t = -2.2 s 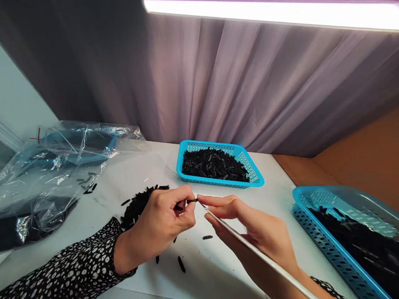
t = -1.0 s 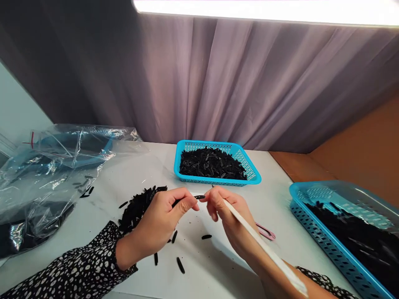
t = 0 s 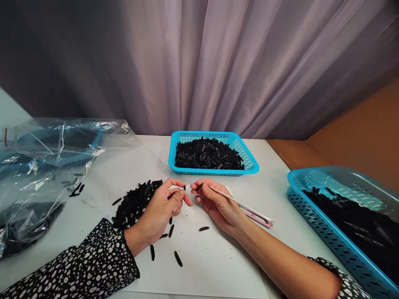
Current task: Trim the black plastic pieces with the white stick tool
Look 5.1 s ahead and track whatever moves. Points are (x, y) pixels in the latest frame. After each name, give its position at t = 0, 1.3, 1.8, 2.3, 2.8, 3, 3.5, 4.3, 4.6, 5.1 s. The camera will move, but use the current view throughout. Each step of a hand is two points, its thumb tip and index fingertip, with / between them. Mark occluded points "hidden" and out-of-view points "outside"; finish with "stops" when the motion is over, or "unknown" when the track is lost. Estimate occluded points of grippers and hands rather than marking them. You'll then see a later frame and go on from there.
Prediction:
white stick tool with blade: (237, 203) (229, 219) (239, 211) (238, 209) (228, 214) (227, 217) (233, 211) (229, 212) (241, 202) (231, 212)
left hand: (189, 187)/(185, 188) (193, 195)/(185, 196) (191, 191)/(186, 192) (188, 194)/(189, 183) (190, 196)/(185, 184) (191, 199)/(186, 187) (185, 191)/(185, 183) (188, 190)/(187, 191) (190, 192)/(186, 199) (193, 196)/(188, 202)
right hand: (201, 184)/(196, 185) (192, 191)/(193, 200) (204, 184)/(196, 187) (199, 185)/(193, 192) (196, 189)/(193, 194) (194, 193)/(195, 199) (199, 189)/(194, 188) (199, 188)/(194, 188) (202, 183)/(196, 190) (197, 189)/(199, 201)

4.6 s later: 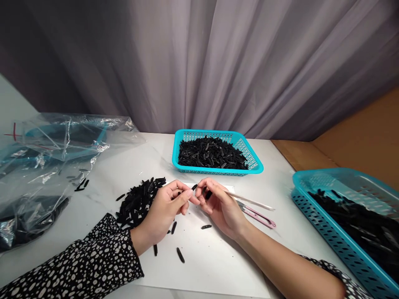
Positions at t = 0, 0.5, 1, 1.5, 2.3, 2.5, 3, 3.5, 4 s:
white stick tool with blade: (245, 200) (235, 210) (241, 204) (247, 203) (237, 205) (236, 207) (246, 204) (233, 211) (239, 207)
handful of black plastic pieces: (178, 193) (179, 197) (178, 188) (208, 196) (205, 194) (205, 194) (210, 197) (205, 196) (205, 192)
left hand: (194, 189)/(190, 196) (196, 194)/(192, 200) (190, 187)/(187, 188) (192, 192)/(191, 184) (193, 193)/(187, 190) (190, 190)/(187, 187) (191, 193)/(186, 189) (194, 198)/(188, 195) (193, 188)/(182, 183)
right hand: (206, 181)/(200, 188) (200, 187)/(203, 199) (202, 185)/(197, 185) (205, 184)/(204, 192) (200, 188)/(198, 192) (201, 187)/(196, 188) (205, 182)/(201, 192) (198, 190)/(200, 198) (204, 185)/(198, 185)

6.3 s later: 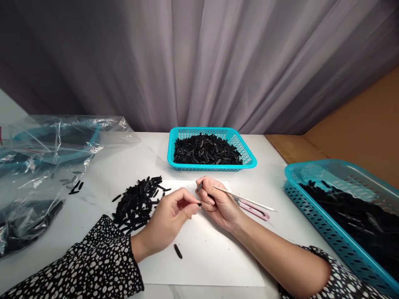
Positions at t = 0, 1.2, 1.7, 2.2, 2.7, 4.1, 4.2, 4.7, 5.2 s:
white stick tool with blade: (242, 198) (230, 204) (231, 202) (234, 200) (234, 205) (238, 190) (226, 163) (328, 243) (296, 291)
small black plastic piece: (198, 204) (189, 191) (191, 191) (190, 192) (192, 192) (187, 198) (188, 200) (185, 208) (190, 223)
left hand: (198, 204)/(196, 209) (191, 191)/(181, 191) (191, 193)/(181, 194) (190, 194)/(181, 194) (193, 197)/(188, 195) (192, 193)/(190, 198) (193, 196)/(192, 200) (191, 204)/(190, 208) (194, 217)/(195, 224)
right hand: (203, 180)/(196, 184) (196, 185)/(196, 196) (194, 187)/(196, 197) (195, 188)/(191, 192) (196, 186)/(198, 197) (206, 156)/(214, 172) (211, 142)/(219, 153) (239, 183)/(210, 177) (211, 239)/(220, 251)

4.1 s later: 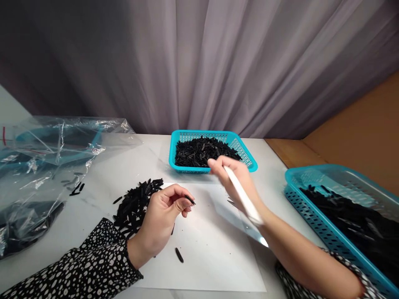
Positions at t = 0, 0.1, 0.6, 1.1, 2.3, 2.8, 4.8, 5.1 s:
white stick tool with blade: (241, 193) (228, 165) (331, 247) (301, 294) (314, 297) (314, 294) (370, 291) (206, 293)
small black plastic piece: (190, 200) (192, 202) (189, 209) (195, 223) (194, 229) (194, 231) hidden hidden
left hand: (195, 195)/(193, 200) (196, 198)/(195, 202) (195, 206)/(193, 211) (199, 219)/(199, 226) (203, 224)/(194, 235) (201, 225)/(194, 236) (173, 260)/(186, 245) (163, 259)/(170, 242)
right hand: (208, 158)/(216, 175) (213, 145)/(221, 156) (243, 186)/(213, 179) (215, 242)/(225, 254) (218, 249)/(240, 273) (217, 248)/(240, 275) (290, 238)/(284, 230) (188, 269)/(187, 256)

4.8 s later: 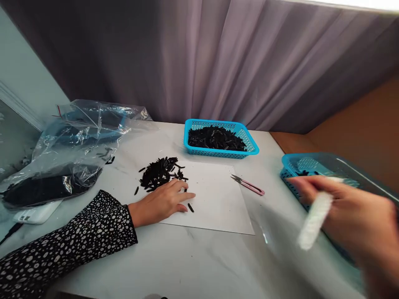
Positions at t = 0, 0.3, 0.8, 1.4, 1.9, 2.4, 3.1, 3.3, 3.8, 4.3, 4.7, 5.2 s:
white stick tool with blade: (318, 214) (209, 228) (217, 196) (232, 192) (229, 182) (230, 191) (239, 193) (240, 194) (235, 194) (254, 189) (252, 192) (244, 191)
small black plastic piece: (191, 208) (191, 208) (205, 177) (212, 168) (213, 165) (215, 168) (219, 170) (220, 170) (215, 167) (210, 163) stops
left hand: (186, 207)/(196, 198) (179, 205)/(184, 195) (188, 189)/(191, 186) (211, 164)/(210, 167) (212, 162)/(210, 165) (216, 162)/(210, 170) (181, 189)/(188, 174) (188, 183)/(190, 180) (216, 169)/(213, 169) (209, 163)/(208, 167) (211, 165)/(211, 167) (216, 165)/(212, 164)
right hand: (272, 188)/(270, 189) (196, 214)/(195, 207) (206, 181)/(205, 182) (215, 171)/(215, 170) (222, 168)/(219, 163) (216, 172)/(215, 168) (221, 170)/(218, 169) (222, 170)/(219, 169) (221, 165)/(216, 166) (224, 172)/(225, 167) (223, 176)/(223, 173) (225, 175)/(220, 175)

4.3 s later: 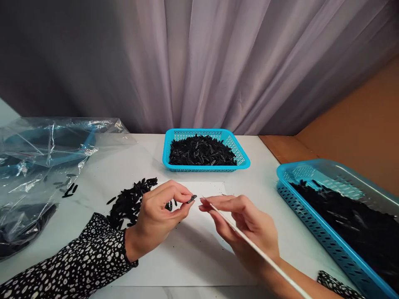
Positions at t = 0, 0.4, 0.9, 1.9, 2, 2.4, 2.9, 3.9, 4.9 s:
white stick tool with blade: (252, 246) (250, 254) (239, 258) (246, 252) (246, 252) (243, 254) (230, 264) (229, 250) (225, 293)
small black plastic piece: (192, 199) (193, 202) (193, 205) (195, 204) (195, 204) (195, 207) (196, 207) (196, 207) (195, 235)
left hand: (190, 199)/(189, 207) (193, 203)/(192, 209) (198, 206)/(192, 205) (194, 207)/(193, 214) (192, 207)/(193, 216) (189, 211)/(193, 224) (192, 210)/(190, 223) (195, 211)/(195, 210) (189, 247)/(198, 255)
right hand: (211, 212)/(211, 208) (209, 219)/(207, 220) (211, 221)/(202, 227) (214, 221)/(216, 233) (212, 221)/(215, 233) (210, 221)/(213, 235) (214, 224)/(205, 235) (204, 211)/(197, 204) (199, 233)/(195, 234)

